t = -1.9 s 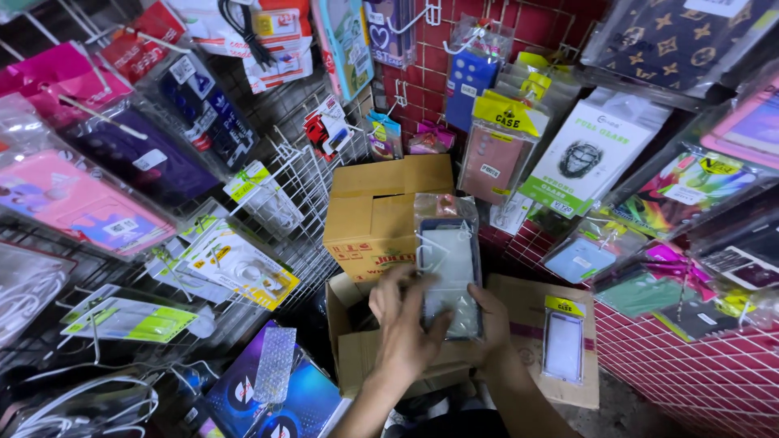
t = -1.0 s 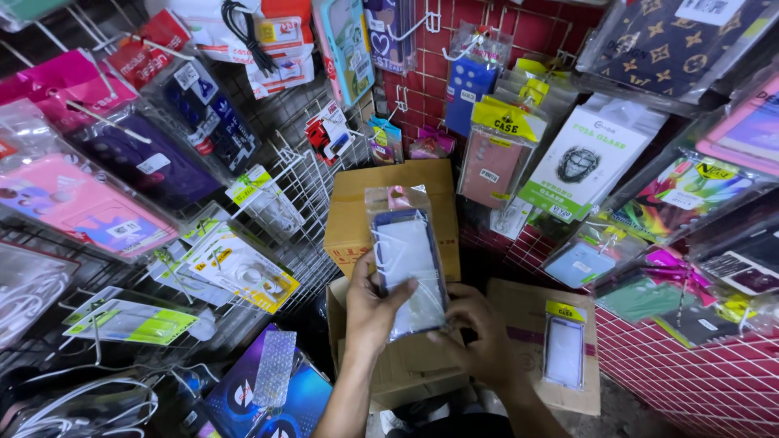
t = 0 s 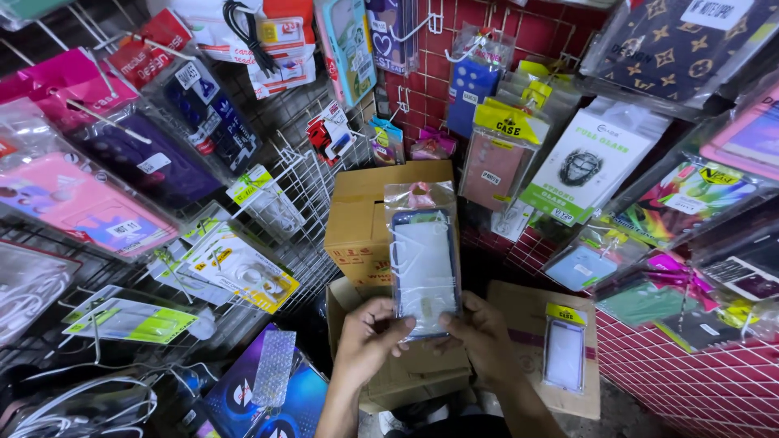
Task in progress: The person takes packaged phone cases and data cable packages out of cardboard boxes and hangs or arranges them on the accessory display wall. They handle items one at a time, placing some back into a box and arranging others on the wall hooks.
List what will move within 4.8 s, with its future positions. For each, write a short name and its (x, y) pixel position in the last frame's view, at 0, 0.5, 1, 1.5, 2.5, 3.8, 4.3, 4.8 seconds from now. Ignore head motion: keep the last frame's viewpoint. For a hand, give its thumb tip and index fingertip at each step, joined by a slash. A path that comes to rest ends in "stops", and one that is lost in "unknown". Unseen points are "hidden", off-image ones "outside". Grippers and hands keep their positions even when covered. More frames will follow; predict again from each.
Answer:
dark blue patterned phone case in clear bag: (424, 265) (430, 272) (418, 277) (446, 251) (437, 264) (435, 81) (479, 55) (479, 55)
left hand: (412, 323)/(410, 311) (417, 329)/(414, 319) (414, 333)/(409, 324) (443, 346)/(429, 307) (424, 308)/(423, 287) (412, 105)/(416, 100) (438, 104)/(433, 95) (390, 238)/(392, 235)
right hand: (445, 316)/(438, 301) (429, 322)/(441, 276) (438, 298)/(449, 271) (456, 302)/(457, 276) (453, 313)/(450, 282) unknown

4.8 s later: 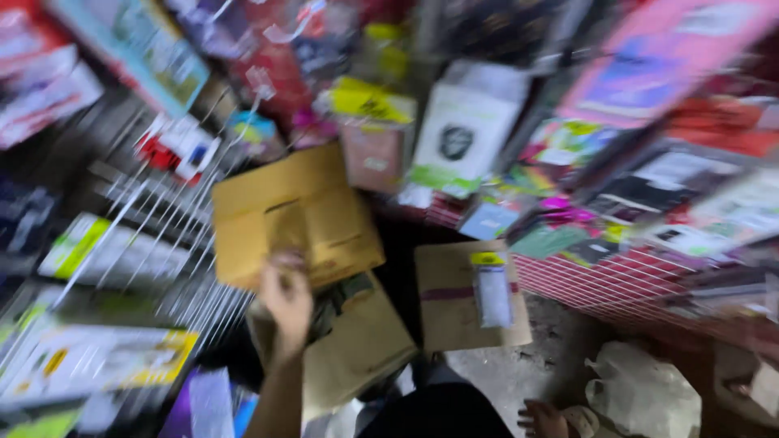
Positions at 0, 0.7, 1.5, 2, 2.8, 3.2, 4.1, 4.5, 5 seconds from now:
brown Oishi cardboard box: (335, 335) (324, 331) (312, 326) (332, 339) (347, 339) (345, 333) (351, 347) stops
white cable package with lime header: hidden hidden hidden (292, 333) (292, 333) (292, 333) (313, 315) (257, 330) (225, 361)
white cable package with green label: hidden hidden hidden hidden hidden hidden hidden (337, 344) (347, 358)
left hand: (295, 262)/(296, 259) (338, 328)/(330, 335) (313, 351)/(310, 343) outside/(352, 429) (357, 409)/(360, 403) (364, 353)/(366, 344) (359, 365)/(358, 359) (334, 353)/(332, 344) (330, 353)/(337, 342)
right hand: (528, 396)/(519, 401) (465, 349)/(461, 339) (362, 303)/(349, 295) (408, 281)/(403, 272) (403, 289)/(408, 285) (417, 293)/(417, 285) (454, 335)/(452, 326) (403, 338)/(398, 334) (362, 354)/(358, 321)

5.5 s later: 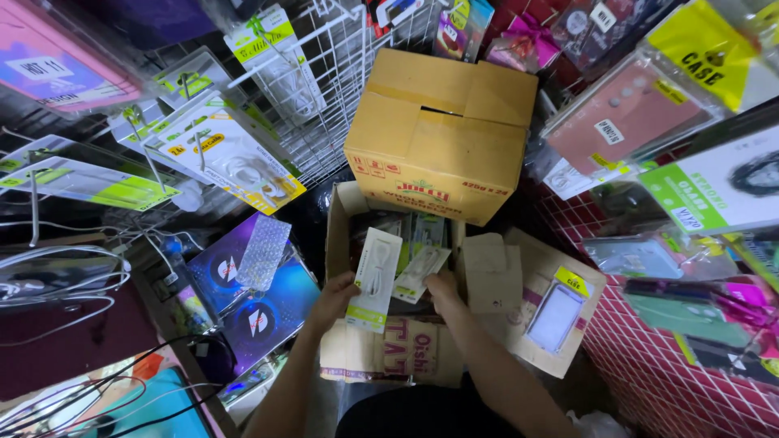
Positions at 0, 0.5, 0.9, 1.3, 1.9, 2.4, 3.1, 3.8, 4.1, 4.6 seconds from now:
white cable package with lime header: (374, 280) (382, 278) (419, 318) (456, 293) (441, 301) (436, 292) (454, 291) (465, 280) (490, 282) (552, 319)
white cable package with green label: (421, 271) (428, 265) hidden hidden hidden hidden (397, 249) stops
left hand: (359, 290)/(366, 289) (360, 288)/(367, 283) (397, 265)/(408, 259) (447, 264)/(462, 226) (440, 309)/(440, 259) (426, 251)/(409, 230) (385, 201)/(386, 189) (441, 253)/(437, 235) (479, 259)/(469, 227) (534, 302)/(525, 280)
right hand: (424, 279)/(424, 270) (438, 263)/(435, 256) (465, 272)/(438, 280) (476, 249)/(432, 246) (472, 262)/(430, 255) (448, 288)/(436, 257) (429, 305)/(445, 267) (470, 278)/(458, 265) (459, 298)/(469, 260) (518, 334)/(540, 304)

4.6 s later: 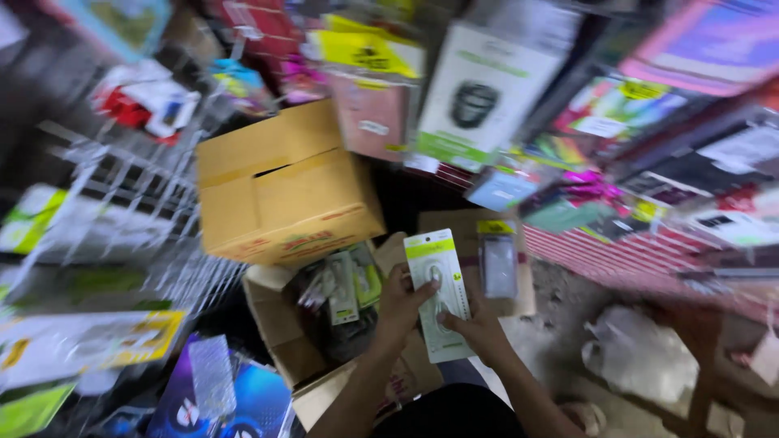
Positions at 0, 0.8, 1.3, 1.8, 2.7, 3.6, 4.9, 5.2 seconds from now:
white cable package with lime header: (439, 296) (511, 265) (514, 256) (506, 268) stops
white cable package with green label: (342, 288) (342, 288) (342, 288) (342, 288) (356, 284) (347, 320) (319, 352) (334, 351)
left hand: (436, 283)/(423, 268) (518, 253)/(506, 242) (518, 247)/(503, 240) (492, 292)/(489, 281) (361, 296)/(355, 295) (341, 331)/(340, 325) (319, 396)/(308, 376) (336, 400)/(314, 375)
right hand: (441, 317)/(449, 278) (576, 334)/(570, 325) (563, 338)/(562, 333) (523, 317)/(522, 305) (387, 320)/(384, 315) (389, 312)/(385, 301) (341, 346)/(333, 313) (353, 327)/(310, 335)

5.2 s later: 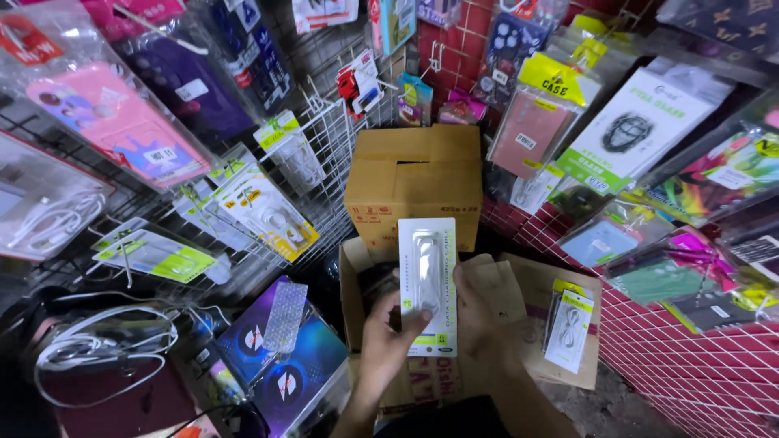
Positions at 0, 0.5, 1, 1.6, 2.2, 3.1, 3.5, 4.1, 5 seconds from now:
white cable package with green label: (428, 287) (441, 265) (433, 282) (438, 278) (436, 271) (456, 270) (453, 282) (455, 290) (538, 328)
left hand: (426, 314)/(415, 290) (409, 309)/(408, 263) (417, 288)/(451, 277) (448, 338)/(444, 281) (435, 273)/(421, 242) (355, 201)/(358, 194) (413, 239)/(417, 230) (452, 248)/(426, 207) (537, 316)/(532, 301)
right hand: (459, 266)/(419, 263) (504, 263)/(434, 257) (472, 276)/(443, 277) (477, 274)/(437, 271) (457, 298)/(443, 275) (450, 308)/(462, 273) (491, 272)/(438, 274) (455, 313)/(446, 279) (593, 344)/(583, 328)

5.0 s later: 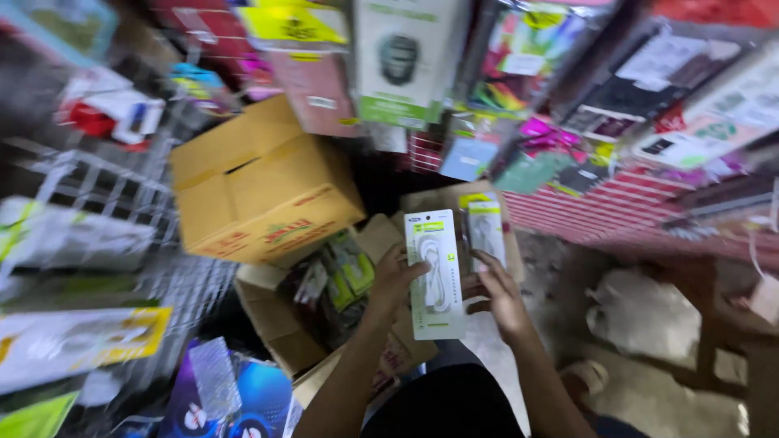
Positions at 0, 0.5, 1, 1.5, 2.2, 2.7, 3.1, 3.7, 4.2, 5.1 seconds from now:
white cable package with green label: (435, 274) (487, 238) (481, 228) (484, 228) (485, 239) stops
lime green data cable package: (351, 264) (351, 264) (351, 264) (351, 264) (351, 264) (351, 264) (348, 252) (344, 276) (289, 314) (287, 342)
left hand: (428, 264)/(421, 250) (486, 237)/(476, 226) (481, 222)/(472, 212) (482, 224)/(469, 213) (468, 237)/(458, 228) (345, 290)/(344, 287) (374, 254)/(348, 252) (348, 286)/(337, 276) (298, 331)/(281, 310) (289, 348)/(278, 328)
right hand: (481, 268)/(472, 252) (558, 302)/(548, 292) (557, 315)/(549, 306) (549, 310)/(542, 299) (528, 291)/(521, 280) (450, 273)/(444, 269) (447, 279)/(441, 274) (429, 266)/(426, 261) (334, 281)/(313, 305) (328, 331)/(321, 272)

